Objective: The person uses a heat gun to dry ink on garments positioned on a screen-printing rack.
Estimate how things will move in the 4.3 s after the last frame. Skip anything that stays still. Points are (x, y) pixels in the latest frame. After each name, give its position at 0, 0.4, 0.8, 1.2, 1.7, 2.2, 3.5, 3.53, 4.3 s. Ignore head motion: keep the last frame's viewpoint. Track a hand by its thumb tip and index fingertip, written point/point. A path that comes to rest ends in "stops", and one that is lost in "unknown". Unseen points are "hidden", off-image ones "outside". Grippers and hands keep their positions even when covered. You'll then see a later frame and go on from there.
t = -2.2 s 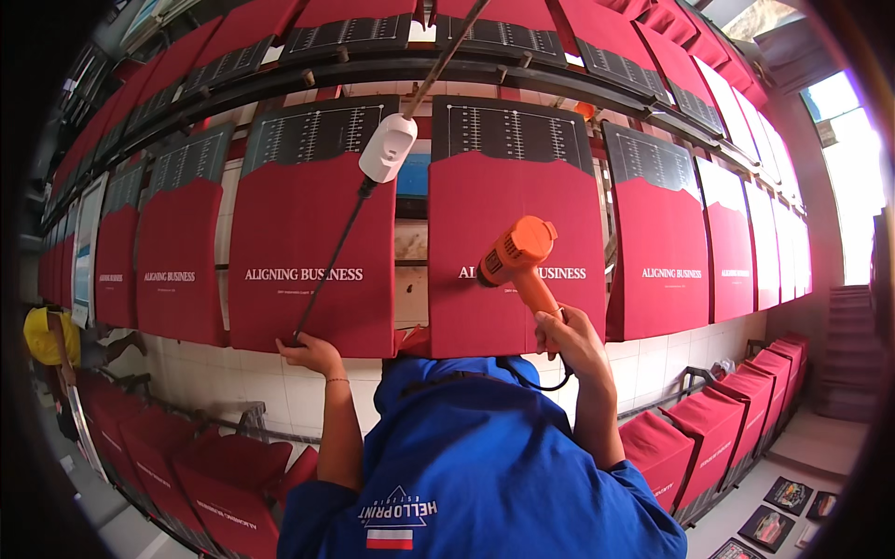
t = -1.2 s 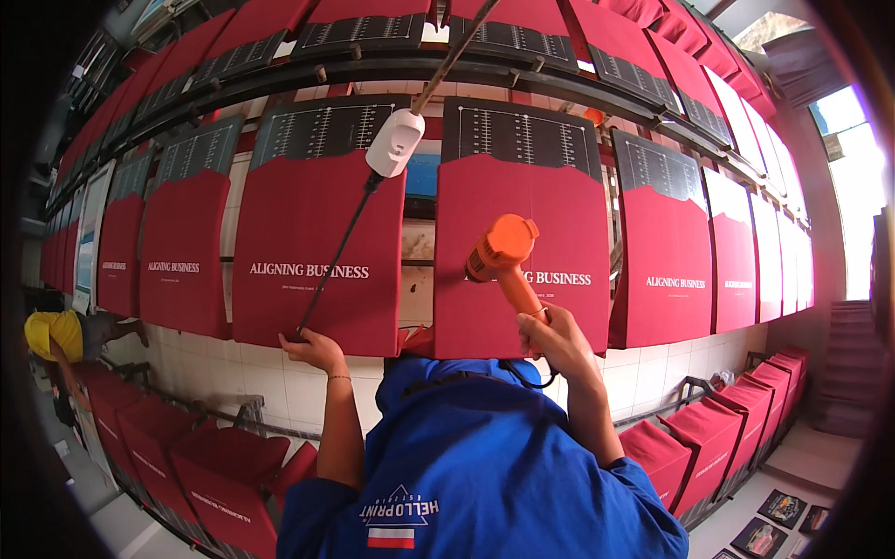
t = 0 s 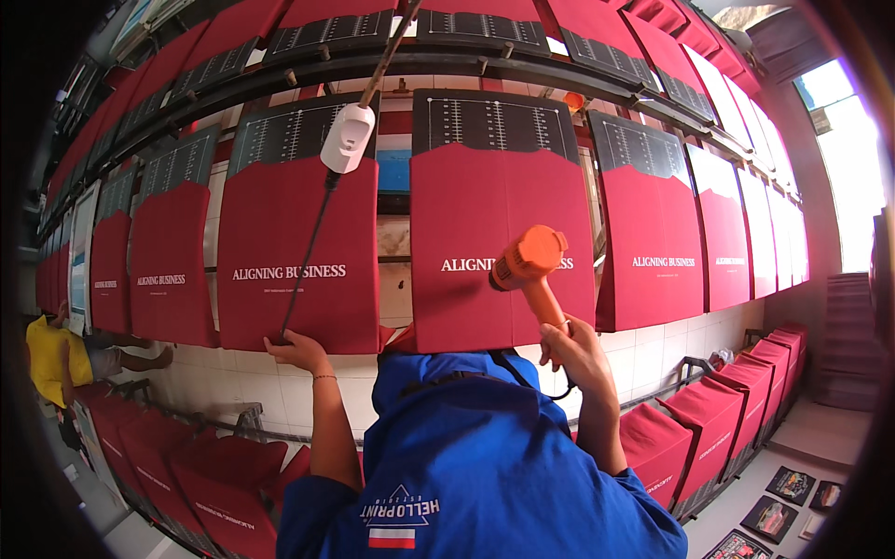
orange heat gun: (533, 268) (527, 269) (567, 270) (573, 273) (365, 255) (323, 255) (316, 261) (316, 261) (299, 257)
power cord with white socket: (347, 138) (330, 140) (304, 152) (263, 163) (121, 194) (194, 178) (190, 174) (187, 173) (195, 174)
left hand: (282, 332)/(265, 339) (280, 330)/(263, 338) (275, 339)/(259, 335) (235, 344)/(227, 340) (145, 322)/(140, 322) (162, 322)/(160, 334) stops
right hand: (543, 324)/(542, 333) (541, 325)/(538, 331) (577, 323)/(573, 332) (578, 325)/(576, 335) (373, 312)/(379, 320) (320, 308)/(328, 323) (316, 316)/(326, 330) (315, 317)/(325, 329) (298, 312)/(311, 323)

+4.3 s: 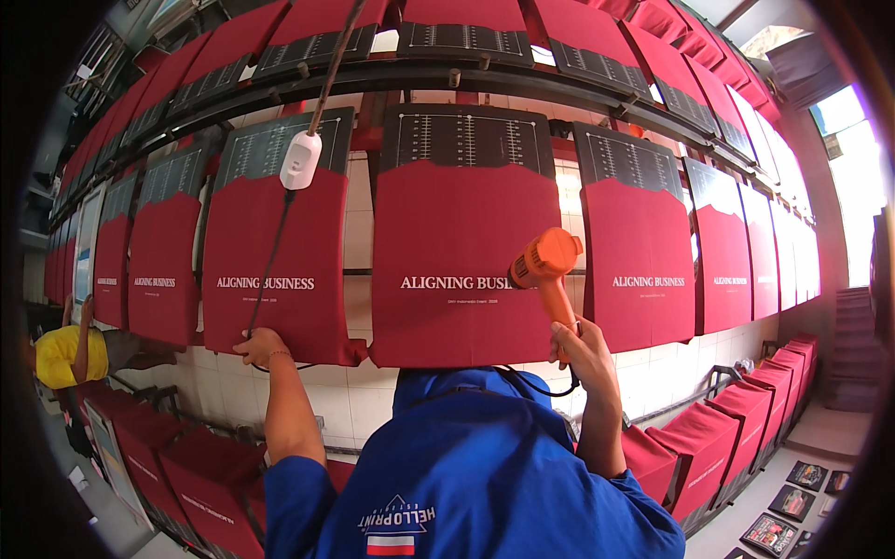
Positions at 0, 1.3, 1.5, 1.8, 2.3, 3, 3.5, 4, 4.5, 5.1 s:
orange heat gun: (548, 270) (504, 270) (499, 270) (493, 273) (477, 273) (455, 275) (443, 272) (428, 271) (415, 269) (410, 271)
power cord with white socket: (301, 161) (317, 161) (309, 159) (313, 154) (335, 165) (371, 158) (369, 150) stops
right hand: (556, 322)/(555, 333) (527, 322)/(527, 332) (518, 322)/(520, 331) (511, 323)/(512, 333) (488, 325)/(487, 337) (466, 329)/(469, 340) (452, 326)/(460, 341) (440, 327)/(447, 339) (427, 327)/(434, 334) (419, 329)/(428, 339)

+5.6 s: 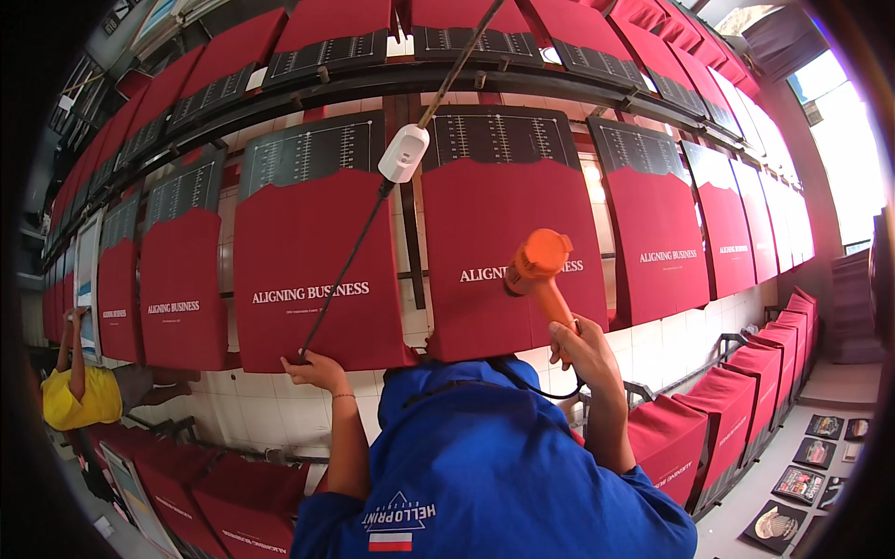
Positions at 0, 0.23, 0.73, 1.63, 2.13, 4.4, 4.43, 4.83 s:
orange heat gun: (540, 273) (543, 275) (553, 276) (578, 278) (369, 271) (327, 280) (327, 279) (318, 277)
power cord with white socket: (403, 154) (394, 154) (382, 156) (265, 196) (149, 231) (244, 198) (246, 197) (216, 175)
left hand: (299, 350)/(283, 359) (298, 349)/(280, 359) (296, 349)/(278, 358) (240, 361)/(233, 357) (176, 356)/(170, 361) (177, 347)/(175, 360) stops
right hand: (550, 324)/(550, 334) (556, 325)/(555, 337) (559, 326)/(560, 337) (577, 327)/(577, 339) (377, 325)/(383, 336) (338, 328)/(350, 341) (339, 328)/(350, 341) (326, 331)/(337, 339)

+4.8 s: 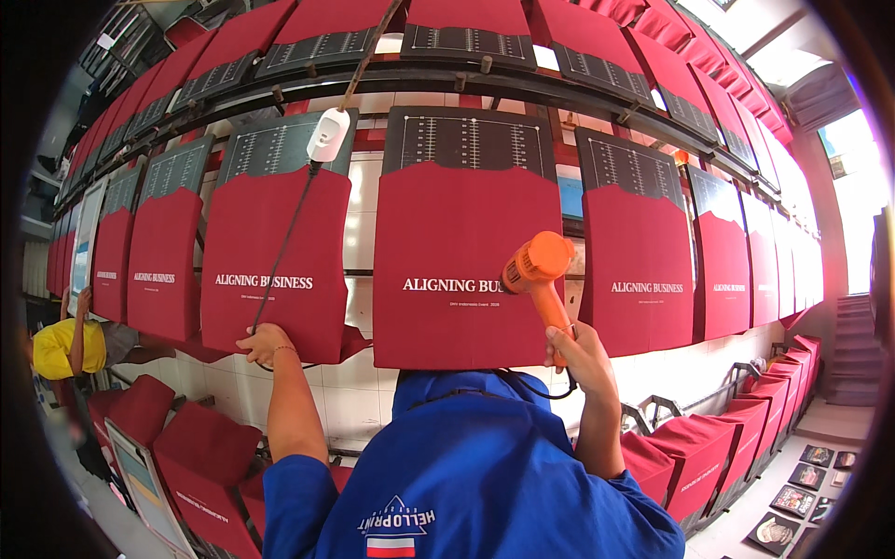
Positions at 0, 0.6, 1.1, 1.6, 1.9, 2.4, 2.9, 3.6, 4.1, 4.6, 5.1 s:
orange heat gun: (541, 274) (528, 274) (520, 271) (505, 271) (495, 267) (482, 272) (471, 269) (450, 269) (436, 270) (427, 270) (419, 271)
power cord with white socket: (329, 136) (362, 158) (350, 148) (350, 150) (349, 142) (367, 149) (384, 152) (318, 152) (356, 184) (346, 166) (339, 161)
left hand: (248, 330)/(239, 345) (249, 330)/(241, 344) (249, 330)/(240, 344) (249, 330)/(240, 345) (250, 327)/(242, 343) (250, 329)/(240, 345) (253, 324)/(244, 338) (230, 330)/(220, 339) stops
right hand: (552, 328)/(550, 335) (544, 327)/(542, 336) (535, 324)/(534, 334) (518, 325)/(518, 333) (513, 323)/(513, 332) (504, 324)/(503, 330) (487, 321)/(490, 331) (461, 325)/(464, 335) (445, 326)/(450, 337) (438, 324)/(442, 336) (432, 329)/(437, 338)

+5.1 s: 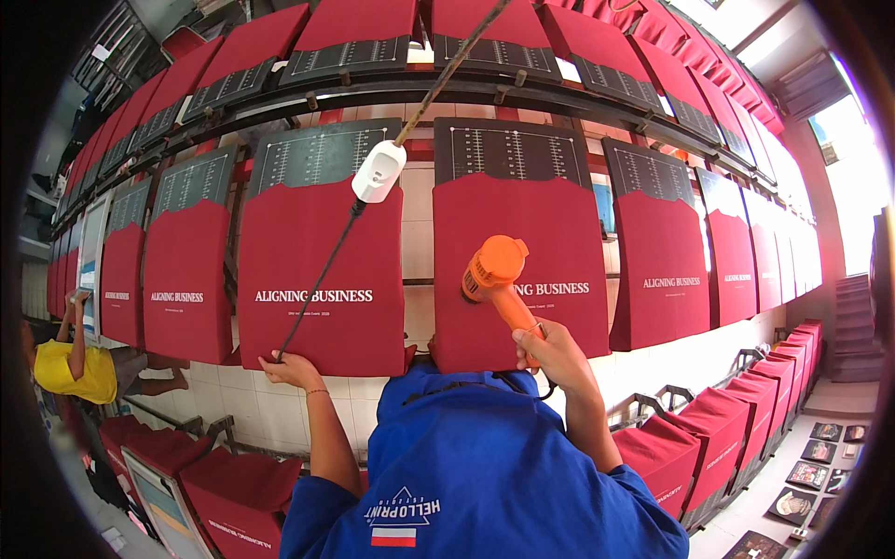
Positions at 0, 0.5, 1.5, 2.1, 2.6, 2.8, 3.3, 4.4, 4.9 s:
orange heat gun: (498, 278) (530, 284) (564, 295) (596, 299) (546, 285) (430, 269) (363, 280) (363, 287) (348, 281)
power cord with white socket: (378, 172) (394, 186) (368, 176) (343, 196) (224, 190) (116, 192) (126, 222) (159, 190) (159, 190)
left hand: (272, 351)/(259, 358) (271, 351)/(258, 359) (271, 350)/(257, 357) (269, 357)/(254, 355) (182, 349)/(172, 345) (136, 335)/(127, 331) (137, 333)/(139, 341) (131, 264)/(138, 250) (97, 398)/(107, 384)
right hand: (516, 332)/(518, 340) (547, 334)/(545, 343) (569, 346)/(567, 356) (598, 345)/(591, 353) (537, 336)/(535, 345) (436, 323)/(437, 333) (359, 333)/(366, 343) (359, 337)/(367, 348) (350, 334)/(360, 348)

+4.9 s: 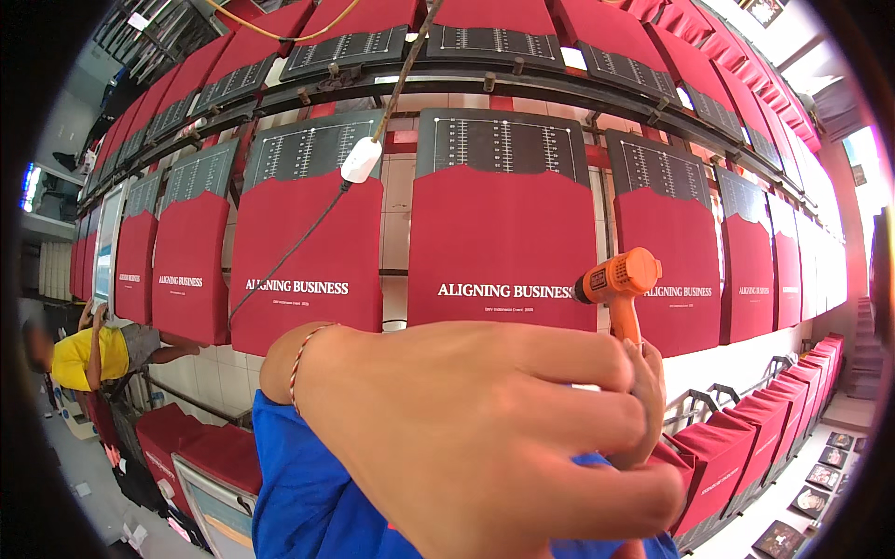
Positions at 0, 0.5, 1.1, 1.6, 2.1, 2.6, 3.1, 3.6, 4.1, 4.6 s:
orange heat gun: (620, 285) (621, 291) (611, 289) (592, 286) (577, 287) (563, 283) (548, 286) (542, 283) (532, 283) (519, 282)
left hand: (644, 510)/(668, 465) (449, 362)/(482, 344) (265, 286)/(253, 274) (274, 326)/(258, 324) (368, 452)/(371, 456) (360, 445)/(364, 449) (361, 428)/(368, 429) (364, 426)/(372, 430) (366, 427)/(380, 425) (356, 402)/(356, 412)
right hand: (630, 334)/(619, 347) (620, 343)/(610, 351) (614, 340)/(606, 348) (599, 336)/(593, 345) (586, 336)/(581, 347) (568, 335)/(564, 347) (554, 339)/(549, 349) (546, 336)/(542, 346) (533, 337)/(530, 348) (524, 338)/(521, 348)

